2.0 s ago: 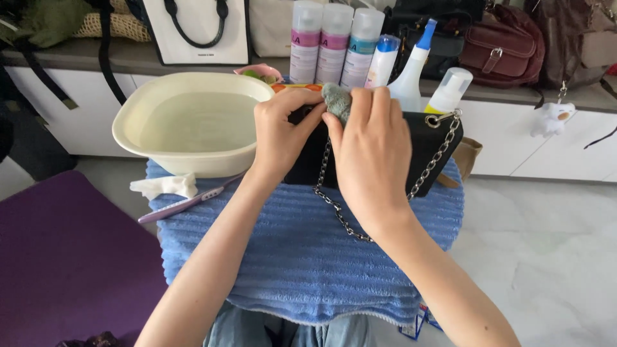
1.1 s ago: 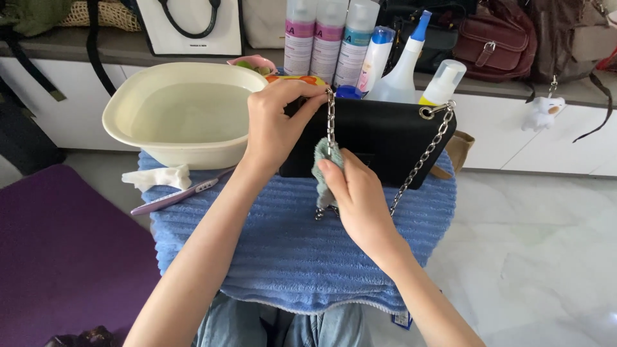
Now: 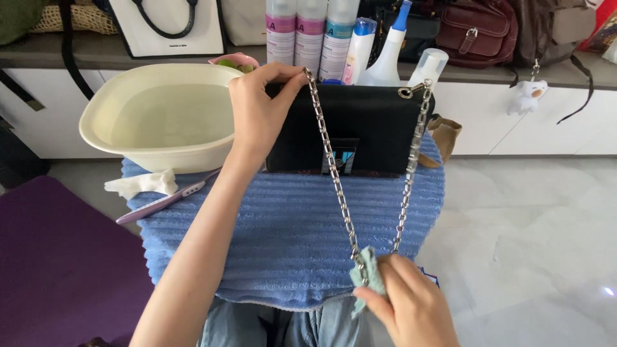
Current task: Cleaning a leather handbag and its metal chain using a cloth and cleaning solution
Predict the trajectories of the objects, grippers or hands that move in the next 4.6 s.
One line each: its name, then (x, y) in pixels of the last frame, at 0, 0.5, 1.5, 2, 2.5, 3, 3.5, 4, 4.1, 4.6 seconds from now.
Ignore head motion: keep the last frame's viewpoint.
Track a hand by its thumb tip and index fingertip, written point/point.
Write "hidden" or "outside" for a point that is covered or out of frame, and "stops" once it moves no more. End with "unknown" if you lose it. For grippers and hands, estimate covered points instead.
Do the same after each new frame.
small green cloth: (366, 279) (397, 154) (296, 95) (299, 121) (320, 288) (369, 222) (408, 220) (407, 169) (383, 128) (292, 110)
left hand: (303, 77)/(303, 76) (302, 79)/(300, 78) (292, 81)/(296, 75) (294, 75)/(295, 72) (283, 66)/(280, 76) (283, 90)/(292, 82) (296, 99)/(295, 95) (300, 95)/(301, 93) (300, 94)/(301, 93) (292, 97)/(295, 80)
right hand: (358, 287)/(369, 272) (408, 140)/(389, 128) (293, 78)/(314, 69) (303, 109)/(323, 119) (324, 273)/(335, 267) (387, 205)/(363, 211) (423, 207)/(404, 208) (438, 159)/(419, 157) (407, 117)/(401, 128) (292, 106)/(305, 85)

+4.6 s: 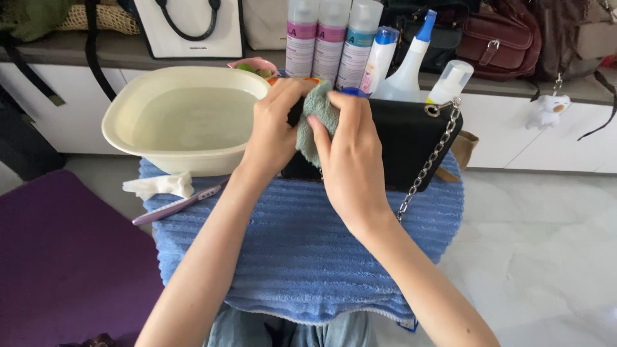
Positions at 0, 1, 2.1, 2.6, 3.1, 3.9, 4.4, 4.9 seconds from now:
black and brown leather handbag with chain strap: (376, 142) (368, 137) (402, 171) (388, 213) (378, 197) (368, 201) (367, 190) (363, 189)
small green cloth: (316, 120) (362, 215) (549, 247) (527, 218) (488, 199) (422, 169) (435, 145) (420, 138)
left hand: (316, 106)/(319, 88) (322, 98)/(322, 95) (346, 91)/(347, 103) (322, 107)/(316, 130) (333, 125)/(321, 110) (355, 187)/(361, 176) (352, 194)/(358, 171) (341, 162)/(331, 175)
right hand: (316, 115)/(331, 95) (368, 211)/(373, 224) (608, 250)/(574, 226) (574, 196)/(566, 246) (510, 173)/(530, 226) (433, 144)/(435, 183) (446, 123)/(455, 165) (427, 114)/(440, 152)

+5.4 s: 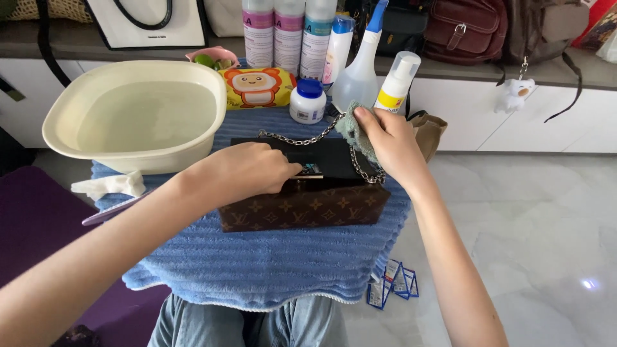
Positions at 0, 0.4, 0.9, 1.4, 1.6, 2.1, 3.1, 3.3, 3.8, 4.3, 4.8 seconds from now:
black and brown leather handbag with chain strap: (305, 182) (307, 182) (301, 189) (302, 179) (301, 179) (298, 177) (293, 176) stops
small green cloth: (356, 130) (356, 132) (308, 161) (361, 173) (370, 147) (329, 107) (328, 124) (325, 128) (325, 126) (333, 90) (289, 137)
left hand: (278, 165)/(277, 173) (286, 182)/(284, 182) (284, 103)/(298, 120) (227, 89)/(234, 96) (245, 98)/(252, 89) (273, 82)/(270, 61) (288, 99)/(288, 133) (292, 103)/(292, 86) (291, 111)/(296, 103) (293, 112)/(302, 102) (272, 93)/(278, 86)
right hand: (359, 109)/(365, 138) (363, 110)/(360, 139) (308, 156)/(322, 164) (360, 165)/(368, 163) (371, 142)/(369, 145) (344, 110)/(329, 107) (325, 96)/(317, 99) (321, 105)/(310, 103) (308, 105)/(306, 97) (326, 88)/(322, 76) (288, 122)/(287, 116)

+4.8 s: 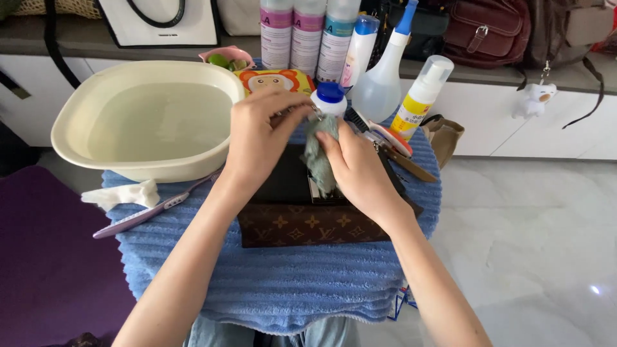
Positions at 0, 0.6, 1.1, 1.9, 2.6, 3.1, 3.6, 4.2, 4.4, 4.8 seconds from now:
small green cloth: (321, 151) (403, 155) (373, 112) (384, 144) (369, 188) (362, 189) (360, 184) (327, 210) (367, 125) (320, 113)
left hand: (304, 104)/(311, 96) (271, 83)/(276, 76) (317, 160)/(327, 147) (316, 93)/(308, 115) (295, 83)/(305, 104) (296, 84)/(308, 102) (298, 85)/(311, 104) (300, 87)/(312, 107) (308, 88)/(318, 115) (306, 92)/(314, 107)
right hand: (322, 135)/(318, 128) (402, 144)/(397, 142) (379, 93)/(377, 85) (385, 137)/(389, 130) (393, 183)/(364, 189) (385, 192)/(356, 193) (371, 189)/(348, 181) (340, 197)/(302, 197) (378, 127)/(358, 120) (322, 116)/(313, 95)

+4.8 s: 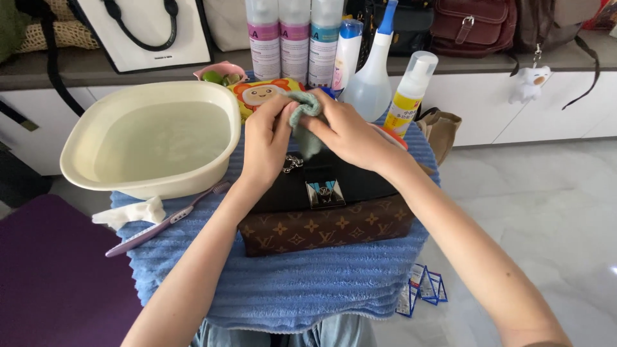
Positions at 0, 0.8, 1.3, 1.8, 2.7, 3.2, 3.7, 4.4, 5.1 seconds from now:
black and brown leather handbag with chain strap: (324, 200) (323, 201) (322, 202) (324, 201) (323, 201) (322, 202) (327, 197) (340, 216) (351, 226)
small green cloth: (306, 120) (345, 135) (308, 123) (316, 138) (303, 133) (355, 141) (397, 99) (521, 40) (593, 37)
left hand: (290, 101)/(299, 114) (275, 95)/(284, 123) (271, 97)/(280, 125) (276, 98)/(284, 124) (277, 99)/(282, 124) (275, 96)/(282, 123) (305, 105)/(308, 112) (223, 70)/(243, 76) outside
right hand: (308, 122)/(298, 103) (346, 134)/(341, 134) (311, 119)/(301, 112) (314, 135)/(308, 129) (299, 125)/(295, 122) (350, 127)/(343, 137) (400, 82)/(391, 88) (539, 30)/(517, 25) (614, 34)/(564, 38)

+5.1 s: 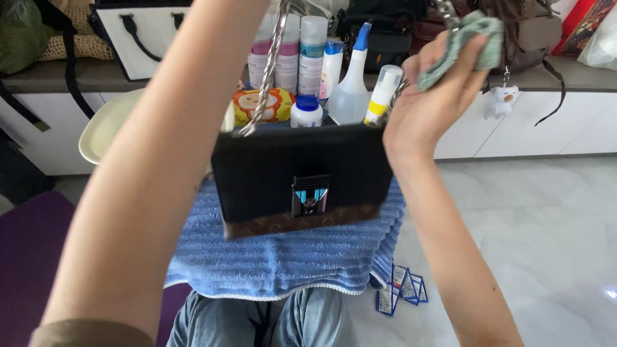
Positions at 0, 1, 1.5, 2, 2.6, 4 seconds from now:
black and brown leather handbag with chain strap: (305, 180) (306, 160) (301, 164) (296, 163) (305, 159) (313, 165)
small green cloth: (468, 48) (310, 123) (389, 178) (373, 173) (402, 117) (403, 103)
left hand: outside (186, 5)/(227, 30) (269, 230)/(248, 234) (249, 42)/(249, 87) (250, 71)/(259, 78) (268, 122)/(264, 115)
right hand: (475, 45)/(454, 49) (314, 113)/(309, 97) (390, 172)/(377, 172) (354, 185)/(376, 161) (393, 120)/(399, 110) (386, 97)/(385, 111)

